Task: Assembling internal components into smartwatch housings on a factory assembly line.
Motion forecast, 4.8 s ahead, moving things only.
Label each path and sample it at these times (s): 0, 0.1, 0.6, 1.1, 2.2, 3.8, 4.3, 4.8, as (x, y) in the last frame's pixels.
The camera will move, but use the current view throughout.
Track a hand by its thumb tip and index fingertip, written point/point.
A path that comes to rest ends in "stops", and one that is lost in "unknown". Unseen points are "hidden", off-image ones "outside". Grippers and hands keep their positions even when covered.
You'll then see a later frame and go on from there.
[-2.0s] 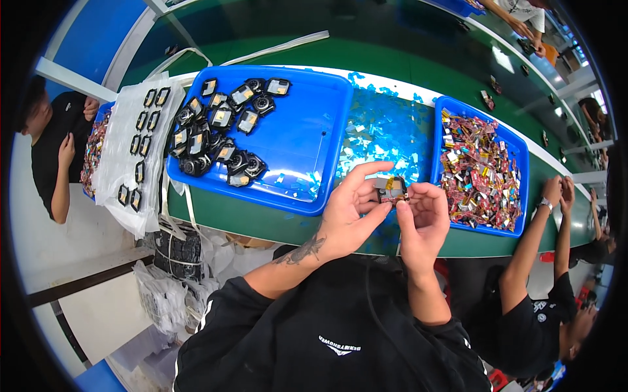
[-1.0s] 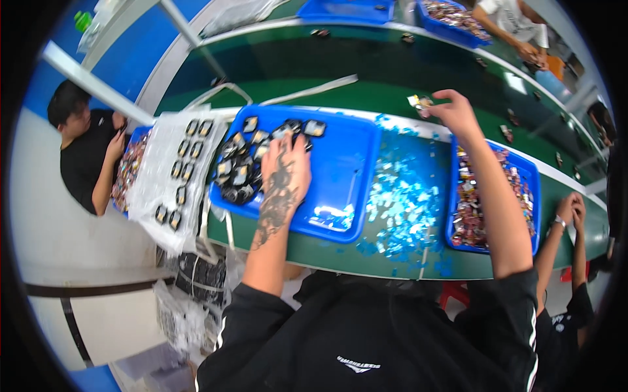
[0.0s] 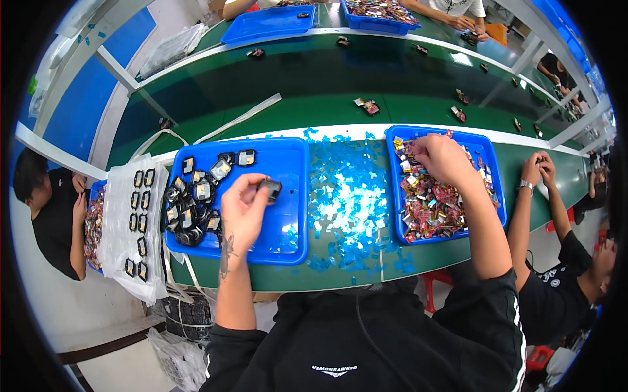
black smartwatch housing: (269, 189) (285, 201) (323, 207) (367, 191) (344, 206) (344, 209) (360, 216) (359, 216)
red circuit board with battery: hidden hidden hidden (404, 201) (376, 222) (354, 235) (367, 236) (367, 233)
left hand: (265, 189)/(267, 178) (285, 197)/(284, 187) (324, 207)/(324, 189) (384, 215)/(390, 190) (367, 230)/(365, 219) (340, 220)/(341, 199) (354, 229)/(358, 205) (354, 233)/(357, 207)
right hand: (418, 157)/(419, 153) (419, 165)/(418, 161) (449, 156)/(449, 153) (410, 191)/(408, 189) (382, 218)/(382, 217) (371, 222)/(368, 214) (368, 227)/(369, 222) (365, 227)/(368, 226)

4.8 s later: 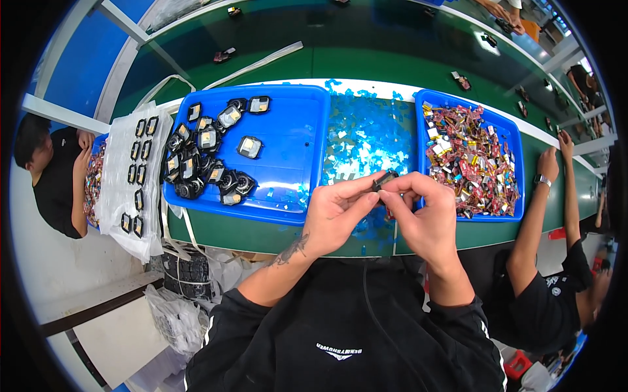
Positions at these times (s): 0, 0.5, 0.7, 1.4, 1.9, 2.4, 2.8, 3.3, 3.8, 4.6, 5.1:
black smartwatch housing: (385, 179) (380, 181) (377, 172) (383, 191) (377, 204) (380, 195) (380, 191) (382, 189) (381, 193) (369, 194) (367, 192)
red circuit board with battery: (388, 200) (388, 197) (388, 195) (394, 212) (391, 215) (393, 207) (391, 208) (389, 207) (387, 202) (374, 204) (376, 201)
left hand: (374, 198)/(380, 170) (369, 198)/(374, 173) (368, 185)/(371, 156) (380, 214)/(390, 198) (374, 217)/(379, 207) (376, 214)/(383, 187) (377, 211)/(386, 184) (376, 206)/(384, 182) (378, 201)/(387, 179) (366, 196)/(380, 173) (373, 196)/(380, 172)
right hand: (387, 193)/(391, 192) (385, 192)/(395, 194) (396, 205)/(411, 185) (403, 213)/(408, 209) (402, 209)/(401, 196) (399, 202)/(410, 190) (394, 202)/(407, 201) (390, 201)/(403, 195) (386, 207)/(399, 184) (386, 202)/(390, 195) (382, 196)/(394, 176)

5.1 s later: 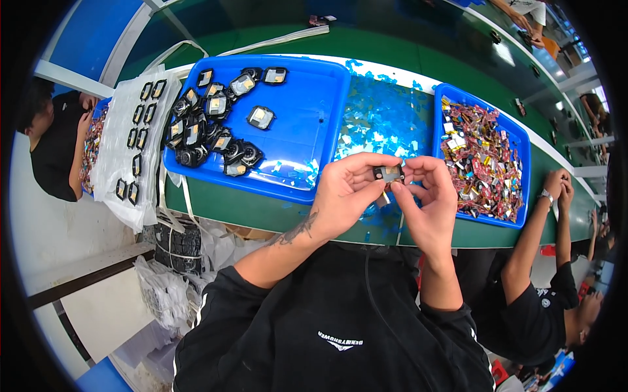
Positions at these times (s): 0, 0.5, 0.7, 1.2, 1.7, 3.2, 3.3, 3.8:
black smartwatch housing: (389, 173) (388, 172) (379, 169) (401, 47) (486, 77) stops
black smartwatch housing: (260, 118) (260, 118) (260, 118) (260, 118) (260, 118) (321, 117) (322, 119) (358, 136)
right hand: (394, 183)/(408, 164) (396, 184)/(409, 161) (391, 183)/(402, 155) (404, 59)/(413, 54) (435, 56)/(440, 51) (495, 159)/(497, 156) (500, 160)/(502, 157) (499, 159)/(502, 160)

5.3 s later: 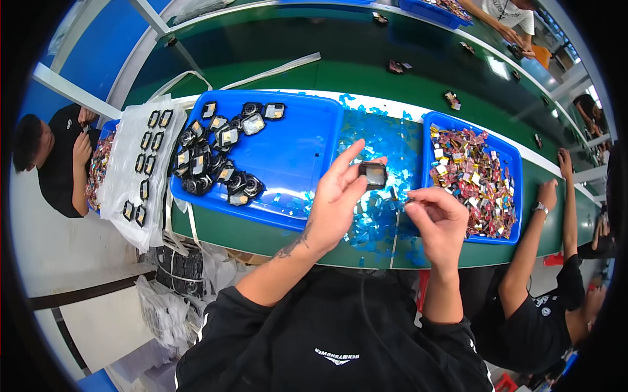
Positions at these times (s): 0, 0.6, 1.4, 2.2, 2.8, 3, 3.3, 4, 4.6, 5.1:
black smartwatch housing: (372, 175) (396, 190) (397, 201) (388, 203) (390, 202) (389, 204) (391, 206) (380, 111) (419, 89) (419, 89)
red circuit board with battery: (396, 197) (397, 212) (394, 230) (398, 223) (395, 217) (392, 215) (391, 213) hidden hidden hidden
black smartwatch housing: (252, 123) (252, 123) (252, 123) (252, 123) (252, 123) (252, 123) (252, 123) (252, 123) (307, 132) (363, 203)
left hand: (369, 179)/(371, 148) (386, 204)/(390, 179) (382, 211)/(388, 187) (381, 216)/(393, 207) (384, 227)/(392, 201) (381, 225)/(391, 196) (384, 222)/(389, 191) (300, 147)/(294, 122) (306, 154)/(297, 119) (363, 199)/(361, 190)
right hand: (406, 206)/(410, 193) (397, 202)/(402, 198) (397, 205)/(414, 201) (406, 218)/(405, 216) (395, 226)/(411, 207) (395, 221)/(412, 205) (394, 218)/(412, 204) (392, 116)/(398, 99) (381, 109)/(381, 107) (445, 182)/(446, 175)

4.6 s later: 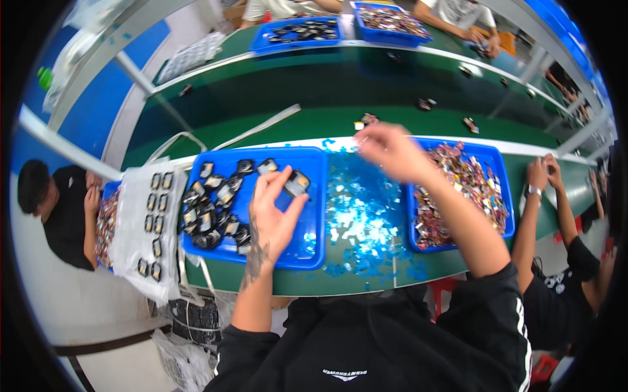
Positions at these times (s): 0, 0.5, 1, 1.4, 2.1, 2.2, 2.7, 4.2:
black smartwatch housing: (296, 183) (357, 237) (367, 215) (375, 213) (365, 215) (362, 212) (361, 219) (378, 229)
red circuit board with battery: hidden hidden (454, 193) (397, 228) (388, 223) (387, 220) (385, 230) (376, 246)
left hand: (299, 202)/(285, 172) (357, 233)/(354, 225) (377, 226)/(382, 210) (398, 236)/(394, 226) (385, 231)/(384, 225) (382, 228)/(381, 223) (378, 235)/(387, 223) (372, 240)/(378, 213)
right hand: (358, 147)/(359, 144) (431, 200)/(430, 193) (453, 181)/(453, 178) (402, 218)/(405, 215) (396, 217)/(399, 217) (395, 224)/(397, 225) (393, 230)/(391, 221) (382, 232)/(395, 233)

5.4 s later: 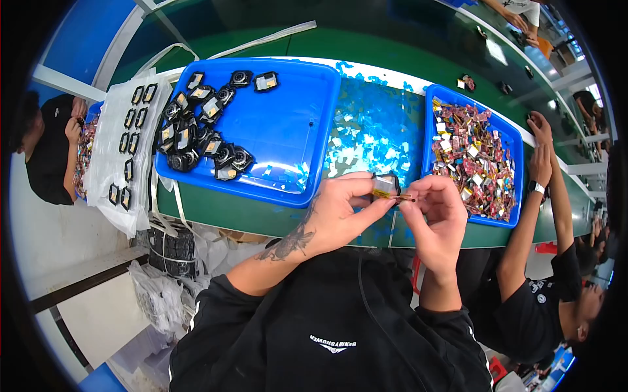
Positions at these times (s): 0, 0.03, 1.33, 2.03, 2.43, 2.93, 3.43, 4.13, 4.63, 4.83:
black smartwatch housing: (386, 185) (387, 185) (352, 174) (408, 48) (450, 50) stops
red circuit board with battery: (400, 197) (400, 197) (376, 180) hidden hidden hidden hidden hidden hidden hidden
black smartwatch housing: (265, 82) (265, 82) (265, 82) (277, 106) (323, 138) (353, 150) (422, 151) (398, 156) (383, 162) (377, 160)
red circuit board with battery: hidden hidden hidden hidden hidden hidden (438, 173) (409, 184) (391, 194) (386, 188)
left hand: (386, 203)/(393, 190) (385, 203)/(393, 188) (379, 189)/(380, 160) (270, 105)/(275, 86) (325, 132)/(332, 124) (353, 154)/(365, 135) (437, 193)/(431, 174) (406, 185)/(404, 180) (391, 185)/(390, 182) (387, 182)/(390, 183)
right hand: (403, 203)/(414, 189) (402, 201)/(415, 187) (387, 186)/(398, 162) (408, 56)/(418, 51) (449, 129)/(448, 119) (473, 119)/(475, 115) (449, 162)/(454, 157) (420, 169)/(423, 163) (407, 183)/(409, 182) (414, 172)/(411, 148)

